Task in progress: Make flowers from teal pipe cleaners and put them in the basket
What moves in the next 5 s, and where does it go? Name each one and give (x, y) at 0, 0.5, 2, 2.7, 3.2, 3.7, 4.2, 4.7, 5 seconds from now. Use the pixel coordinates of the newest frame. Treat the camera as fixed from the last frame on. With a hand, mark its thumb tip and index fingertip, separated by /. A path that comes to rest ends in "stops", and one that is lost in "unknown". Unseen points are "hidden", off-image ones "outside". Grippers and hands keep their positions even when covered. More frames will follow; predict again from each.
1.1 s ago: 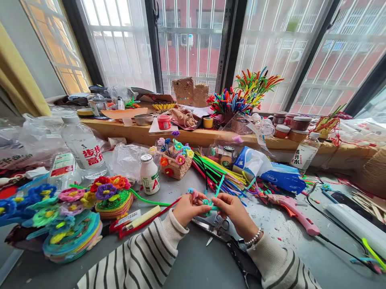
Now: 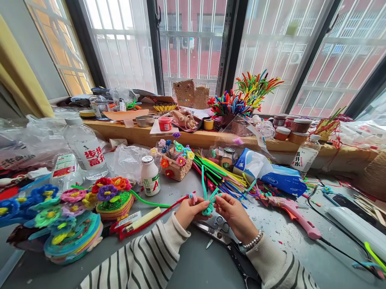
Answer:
right hand: (218, 198)/(218, 200) (221, 195)/(217, 201) (220, 195)/(218, 200) (218, 198)/(219, 198) (219, 197)/(217, 193) (217, 205)/(208, 197) (217, 203)/(209, 194) (217, 203)/(209, 199) (216, 205)/(208, 202)

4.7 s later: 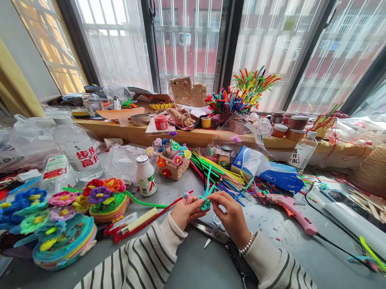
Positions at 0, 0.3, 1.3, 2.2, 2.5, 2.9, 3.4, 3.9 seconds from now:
left hand: (205, 199)/(203, 200) (205, 199)/(204, 200) (208, 201)/(206, 202) (211, 209)/(207, 207) (209, 203)/(206, 200) (205, 200)/(204, 198) (206, 201)/(202, 201) (207, 202)/(202, 204)
right hand: (214, 202)/(205, 198) (213, 203)/(205, 201) (214, 198)/(214, 205) (213, 202)/(212, 209) (214, 197)/(212, 203) (214, 197)/(213, 203) (215, 196)/(214, 201) (215, 203)/(208, 203)

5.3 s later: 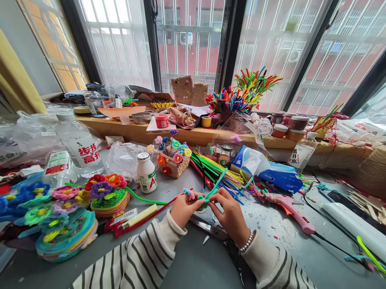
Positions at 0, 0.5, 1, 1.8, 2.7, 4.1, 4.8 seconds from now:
left hand: (207, 201)/(206, 198) (205, 200)/(201, 194) (203, 199)/(198, 191) (203, 198)/(192, 195) stops

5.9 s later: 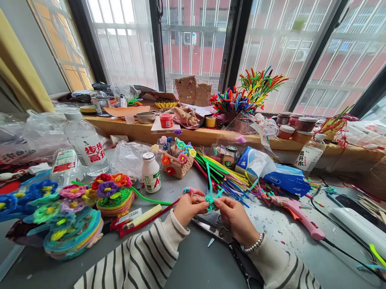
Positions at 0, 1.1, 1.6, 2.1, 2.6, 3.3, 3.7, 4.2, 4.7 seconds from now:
left hand: (212, 204)/(203, 196) (210, 203)/(199, 198) (212, 204)/(199, 199) (209, 202)/(200, 197) (205, 206)/(211, 206) (213, 206)/(201, 197) (215, 208)/(206, 198) (211, 200)/(202, 194) (211, 201)/(202, 195)

